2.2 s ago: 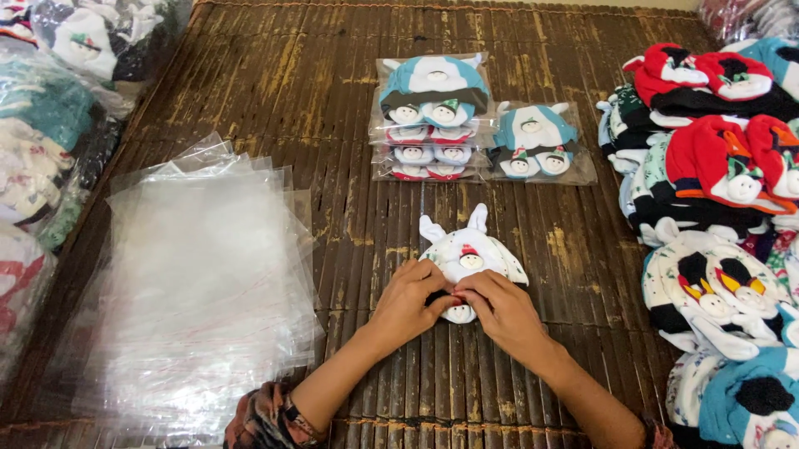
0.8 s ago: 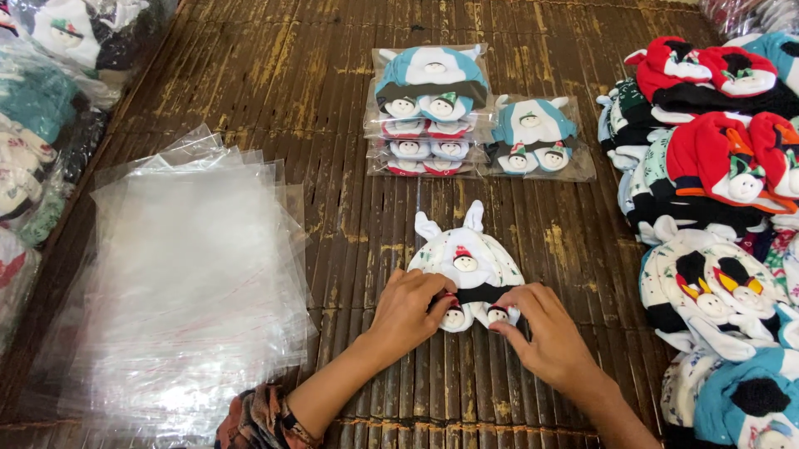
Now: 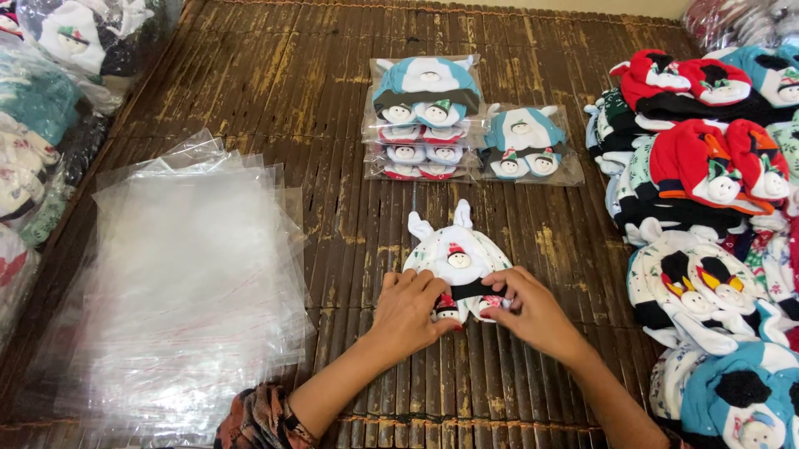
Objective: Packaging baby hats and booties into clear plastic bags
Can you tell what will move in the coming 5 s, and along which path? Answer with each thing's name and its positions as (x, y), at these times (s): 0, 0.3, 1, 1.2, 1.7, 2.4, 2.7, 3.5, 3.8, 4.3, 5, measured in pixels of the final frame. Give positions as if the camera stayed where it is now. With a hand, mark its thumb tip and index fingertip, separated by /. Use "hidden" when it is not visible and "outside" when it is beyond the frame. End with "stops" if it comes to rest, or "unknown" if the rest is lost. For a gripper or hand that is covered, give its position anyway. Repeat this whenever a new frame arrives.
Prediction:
white baby hat with long ears: (458, 259) (458, 261) (457, 263) (457, 264) (457, 264) (457, 264) (457, 264) (451, 265) (447, 271) (559, 327) (445, 326)
white bootie with red-capped snowman: (448, 312) (448, 313) (445, 317) (445, 317) (445, 317) (445, 317) (445, 317) (445, 317) (440, 324) (560, 390) hidden
white bootie with red-capped snowman: (491, 308) (490, 309) (489, 310) (487, 310) (486, 312) (486, 312) (486, 312) (486, 312) (484, 322) (608, 386) (463, 382)
clear plastic bag: hidden hidden hidden hidden (199, 277) (377, 247) (382, 251) (368, 232) (373, 233) (388, 253) (367, 254)
left hand: (451, 325)/(444, 296) (452, 326)/(445, 297) (420, 282)/(420, 265) (341, 285)/(340, 270) (213, 283)/(212, 282) (453, 321)/(427, 274) (400, 310)/(403, 315) (362, 277)/(370, 271) (368, 281)/(383, 265) (443, 306)/(450, 298) (422, 295)/(430, 287)
right hand: (489, 312)/(487, 282) (495, 289)/(487, 286) (496, 295)/(492, 289) (496, 289)/(491, 284) (507, 291)/(504, 278) (445, 301)/(444, 305) (445, 291)/(453, 304) (474, 270)/(496, 272) (457, 278)/(476, 271) (578, 333)/(601, 287) (438, 332)/(440, 309)

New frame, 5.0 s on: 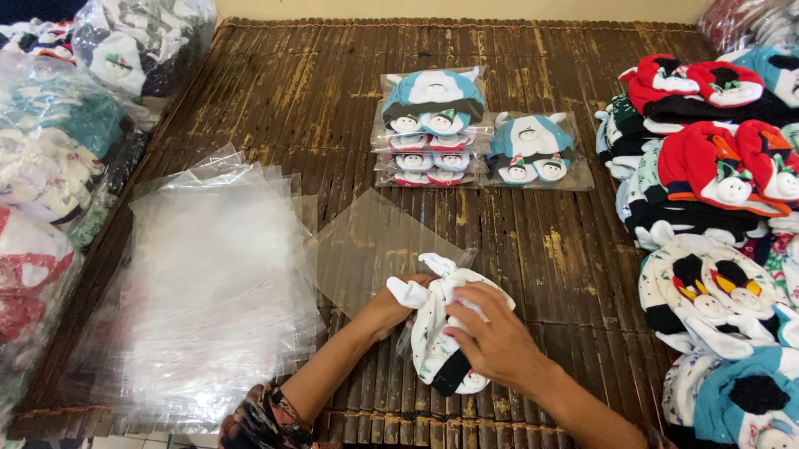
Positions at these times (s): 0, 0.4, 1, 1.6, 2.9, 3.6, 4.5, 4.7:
white baby hat with long ears: (452, 322) (468, 318) (473, 319) (458, 315) (452, 299) (435, 282) stops
white bootie with red-capped snowman: hidden hidden hidden hidden (463, 361) (426, 336) stops
white bootie with red-capped snowman: (472, 380) (473, 378) (473, 378) (473, 378) (473, 378) (464, 330) stops
clear plastic bag: (381, 256) (387, 243) (395, 239) (405, 249) (414, 258) (420, 252) (439, 248) (438, 245)
left hand: (434, 296)/(442, 288) (438, 282)/(446, 261) (461, 300)/(465, 271) (456, 316)/(455, 271) (457, 382)/(447, 310) (402, 338)/(410, 311) (391, 327)/(393, 318) (393, 322)/(388, 316)
right hand: (448, 331)/(450, 308) (439, 329)/(438, 309) (436, 337)/(450, 329) (502, 334)/(484, 312) (536, 334)/(503, 264) (496, 324)/(474, 282) (500, 320)/(496, 299) (499, 315)/(500, 309)

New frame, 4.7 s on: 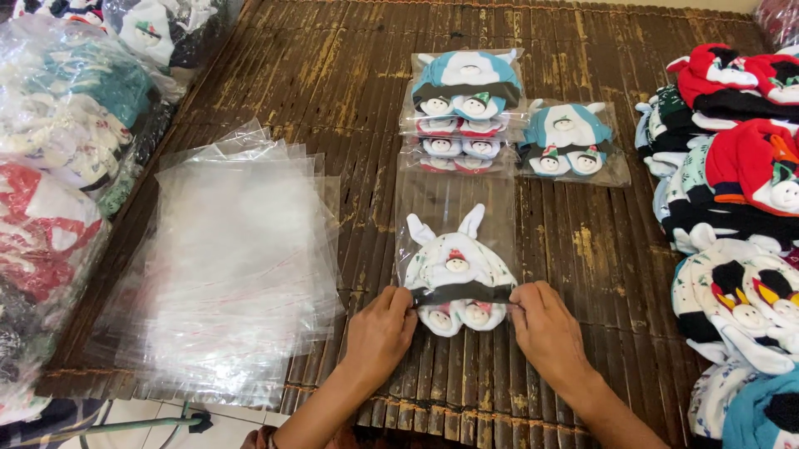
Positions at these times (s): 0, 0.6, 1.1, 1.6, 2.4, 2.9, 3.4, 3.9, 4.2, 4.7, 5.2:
white baby hat with long ears: (458, 267) (466, 275) (466, 274) (466, 271) (452, 287) (421, 270) (423, 269) (405, 236) (408, 239) (420, 253) (416, 254)
white bootie with red-capped snowman: (441, 318) (441, 318) (461, 335) (458, 333) hidden hidden hidden hidden hidden hidden (407, 306)
white bootie with red-capped snowman: (482, 314) (482, 314) (501, 324) hidden hidden hidden hidden hidden hidden hidden (445, 294)
clear plastic bag: (457, 234) (458, 249) (460, 249) (453, 248) (433, 266) (414, 259) (414, 261) (411, 260) (412, 260) (424, 277) (423, 285)
left hand: (407, 310)/(403, 303) (426, 334)/(420, 328) (438, 333)/(455, 290) (438, 331)/(457, 293) (467, 352)/(473, 312) (459, 329)/(468, 278) (463, 329)/(474, 290) (465, 323)/(471, 289) (462, 328)/(471, 291) (482, 353)/(486, 309) (387, 291)/(385, 264)
right hand: (515, 308)/(517, 302) (523, 319)/(525, 312) (459, 386)/(463, 333) (454, 350)/(460, 309) (456, 373)/(461, 337) (432, 362)/(433, 307) (428, 361)/(424, 308) (398, 292)/(397, 258) (403, 307)/(405, 273) (420, 408)/(421, 362) (468, 366)/(443, 317)

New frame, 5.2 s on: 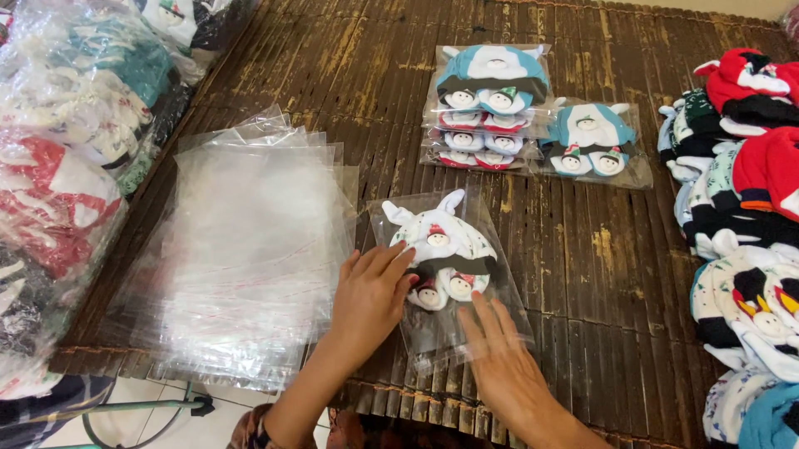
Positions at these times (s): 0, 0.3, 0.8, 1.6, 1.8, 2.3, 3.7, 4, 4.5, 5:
left hand: (410, 279)/(410, 251) (412, 280)/(413, 246) (407, 286)/(410, 249) (406, 278)/(411, 243) (406, 278)/(412, 243) (406, 280)/(411, 245) (404, 283)/(414, 248) (403, 285)/(415, 249) (424, 299)/(444, 270) (470, 372)/(470, 320)
right hand: (485, 357)/(462, 308) (453, 341)/(462, 302) (470, 339)/(472, 301) (441, 343)/(449, 294) (429, 347)/(433, 316) (430, 355)/(436, 317) (418, 356)/(432, 292) (429, 360)/(441, 294) (536, 315)/(528, 312) (507, 295)/(483, 273)

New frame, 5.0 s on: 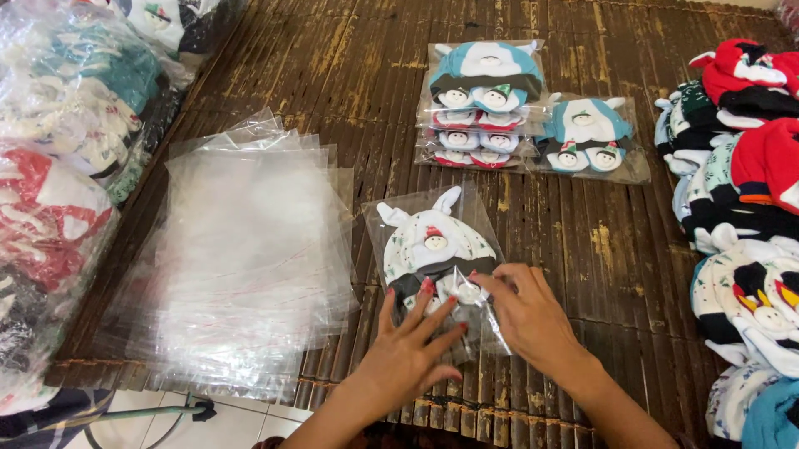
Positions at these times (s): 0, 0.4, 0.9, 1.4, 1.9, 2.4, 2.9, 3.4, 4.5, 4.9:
white baby hat with long ears: (438, 247) (435, 249) (438, 249) (440, 246) (444, 244) (442, 246) (475, 253) (641, 123) (598, 108) (598, 108)
white bootie with red-capped snowman: (424, 302) (424, 302) (426, 300) (429, 300) (428, 290) (429, 296) (453, 302) (609, 179) (580, 146) (580, 146)
white bootie with red-capped snowman: (467, 288) (467, 288) (470, 288) (471, 287) (475, 282) (472, 288) (500, 301) (656, 179) (620, 147) (620, 147)
clear plastic bag: (439, 272) (444, 276) (445, 278) (446, 277) (446, 258) (443, 257) (475, 268) (637, 133) (601, 121) (601, 121)
left hand: (463, 377)/(463, 324) (399, 334)/(399, 316) (387, 321)/(371, 274) (397, 324)/(398, 332) (380, 306)/(395, 307) (390, 303)/(386, 297) (418, 294)/(420, 274) (580, 160)/(584, 160) (537, 269)/(552, 249) (487, 314)/(502, 294)
right hand: (499, 298)/(475, 276) (531, 279)/(523, 266) (518, 292)/(519, 303) (515, 293)/(510, 306) (528, 302)/(516, 297) (523, 279)/(514, 270) (539, 290)/(532, 261) (692, 182)/(695, 162) (711, 214)/(707, 217) (742, 341)/(754, 267)

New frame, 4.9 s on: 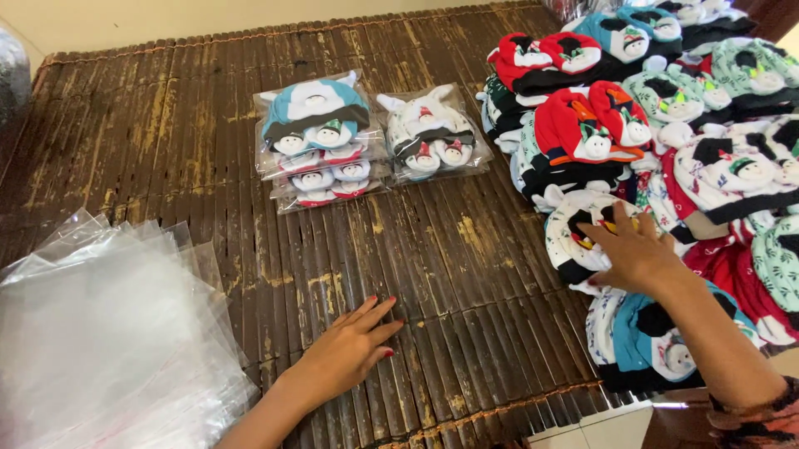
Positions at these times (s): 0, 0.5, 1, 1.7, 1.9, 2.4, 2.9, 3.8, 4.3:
white baby hat with round ears: (593, 237) (593, 238) (599, 218) (389, 310) (388, 313) (376, 304) stops
white bootie with yellow bow: (587, 232) (586, 236) (508, 267) (368, 323) (365, 331) (355, 325) (360, 326) (401, 282) (426, 282)
white bootie with yellow bow: (621, 223) (623, 227) (626, 230) (400, 318) (398, 326) (387, 316) (419, 287) (450, 285) (450, 285)
left hand: (385, 351)/(395, 324) (376, 358)/(389, 332) (369, 358)/(386, 335) (352, 328)/(345, 288) (359, 325)/(346, 281) (335, 314)/(314, 274) (328, 306)/(319, 274) (376, 346)/(357, 333) (356, 333)/(358, 326)
right hand: (596, 285)/(584, 222) (562, 282)/(588, 234) (616, 209)/(608, 211) (375, 368)/(362, 335) (442, 278)/(437, 280) (406, 289)/(409, 270) (446, 267)/(439, 260) (432, 278)/(417, 267) (427, 309)/(433, 280)

